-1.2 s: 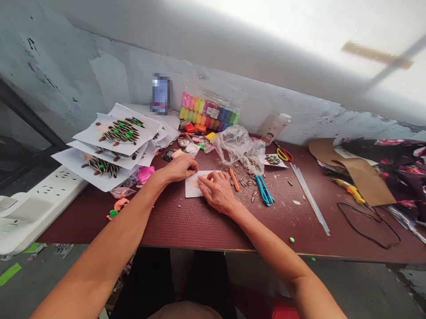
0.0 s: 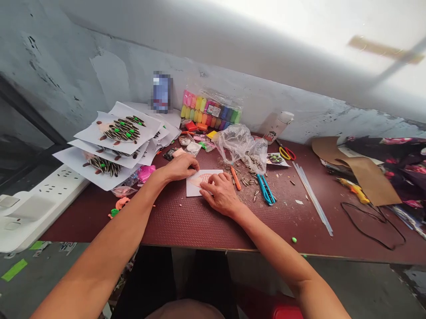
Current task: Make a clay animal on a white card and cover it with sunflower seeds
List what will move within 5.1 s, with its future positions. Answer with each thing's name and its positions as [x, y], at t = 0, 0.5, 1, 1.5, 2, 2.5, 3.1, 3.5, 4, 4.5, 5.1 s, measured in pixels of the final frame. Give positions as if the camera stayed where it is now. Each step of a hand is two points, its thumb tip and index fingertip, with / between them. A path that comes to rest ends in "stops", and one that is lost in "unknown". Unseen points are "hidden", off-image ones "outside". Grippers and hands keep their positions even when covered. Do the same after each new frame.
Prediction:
left hand: [193, 170]/[197, 173] [193, 186]/[200, 178] [192, 186]/[200, 178] stops

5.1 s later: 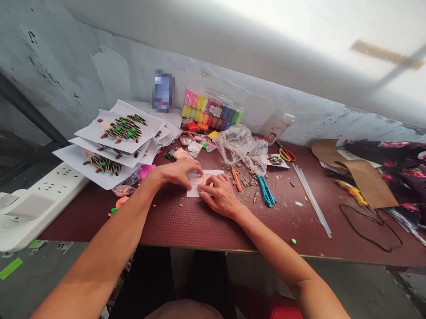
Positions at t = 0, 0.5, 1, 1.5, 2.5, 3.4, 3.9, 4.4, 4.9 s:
left hand: [190, 187]/[201, 178] [190, 187]/[201, 178] [189, 186]/[200, 177] [190, 186]/[201, 178] [191, 169]/[194, 170] [188, 164]/[192, 168] [187, 169]/[186, 172] [199, 168]/[200, 169] [196, 170]/[198, 172]
right hand: [199, 193]/[197, 189] [195, 196]/[194, 186] [193, 194]/[193, 185] [193, 193]/[192, 183] [194, 191]/[194, 180] [205, 172]/[201, 168] [207, 172]/[203, 165] [211, 166]/[204, 166] [207, 170]/[201, 167]

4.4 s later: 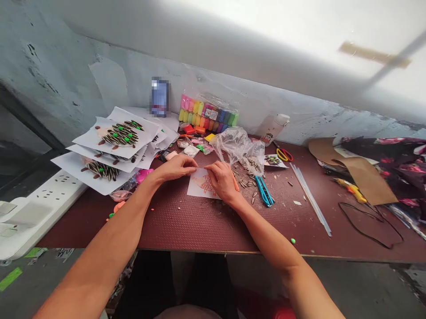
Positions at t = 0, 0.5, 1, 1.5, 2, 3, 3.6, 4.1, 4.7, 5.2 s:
left hand: [197, 171]/[197, 172] [194, 173]/[195, 175] [190, 173]/[194, 175] [189, 174]/[194, 175] [189, 174]/[192, 175] [190, 174]/[192, 175] [189, 174]/[191, 175] [196, 180]/[200, 177] [194, 186]/[200, 178] [195, 187]/[201, 179]
right hand: [208, 169]/[201, 169] [204, 172]/[198, 169] [194, 185]/[192, 183] [193, 186]/[191, 186] [193, 186]/[188, 182] [203, 181]/[194, 174] [207, 187]/[199, 183] stops

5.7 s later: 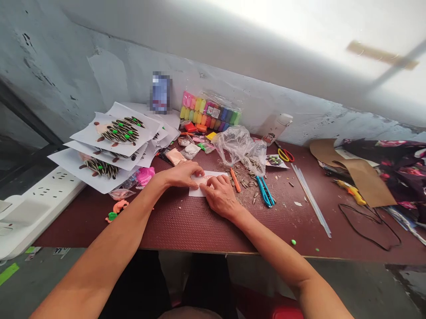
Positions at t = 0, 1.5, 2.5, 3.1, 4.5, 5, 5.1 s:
packet of peach clay: [175, 157] [175, 157] [175, 157] [175, 157] [195, 158] stops
left hand: [196, 185]/[202, 178] [196, 172]/[200, 168] [192, 169]/[195, 171] [190, 160]/[193, 163] [188, 156]/[192, 155] [182, 159]/[190, 154] [185, 158]/[190, 155]
right hand: [204, 190]/[200, 187] [216, 177]/[210, 171] [240, 172]/[237, 171] [217, 180]/[213, 179] stops

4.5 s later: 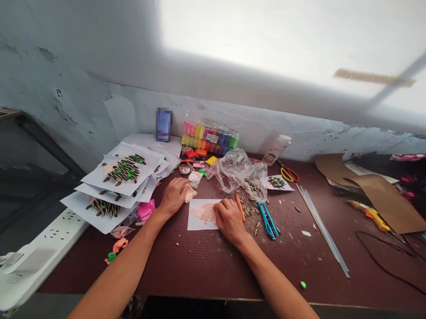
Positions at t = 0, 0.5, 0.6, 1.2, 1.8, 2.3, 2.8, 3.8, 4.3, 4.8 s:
small plastic bag of white clay: [194, 179] [194, 179] [194, 179] [205, 173] [206, 185] [207, 189] [204, 197] [204, 199] [203, 200] [201, 192]
packet of peach clay: [190, 193] [188, 194] [189, 195] [188, 217] stops
left hand: [187, 185]/[191, 183] [181, 187]/[189, 182] [184, 186]/[190, 182] [210, 181]/[206, 173] [208, 194]/[204, 193] [206, 194]/[205, 198] [204, 192]/[201, 186] [205, 194]/[204, 194] [205, 190]/[197, 192] [201, 187]/[197, 184]
right hand: [217, 207]/[214, 210] [217, 207]/[214, 209] [217, 207]/[214, 209] [217, 200]/[215, 196] [209, 191]/[210, 198] [212, 196]/[213, 198] [213, 196]/[212, 195] [212, 194]/[207, 196] [209, 195]/[209, 198] [211, 196]/[209, 195]

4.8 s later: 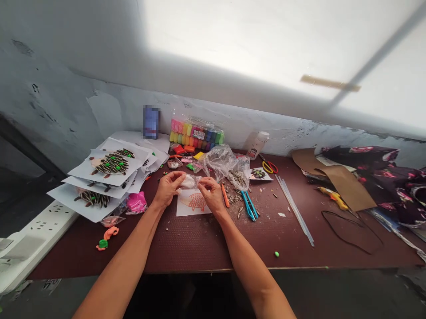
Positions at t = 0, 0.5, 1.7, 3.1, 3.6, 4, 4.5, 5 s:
small plastic bag of white clay: [189, 182] [190, 185] [191, 185] [187, 178] [179, 180] [188, 182] stops
left hand: [188, 176]/[185, 175] [191, 179]/[186, 179] [193, 185]/[187, 184] [181, 173]/[175, 174] [175, 175]/[173, 172] [188, 177]/[185, 176] [186, 175]/[183, 172] [185, 174]/[181, 174]
right hand: [198, 184]/[196, 184] [192, 187]/[192, 182] [191, 189]/[190, 184] [200, 181]/[199, 182] [203, 193]/[201, 190] [200, 196]/[198, 202] [200, 198]/[196, 200] [200, 194]/[196, 193]

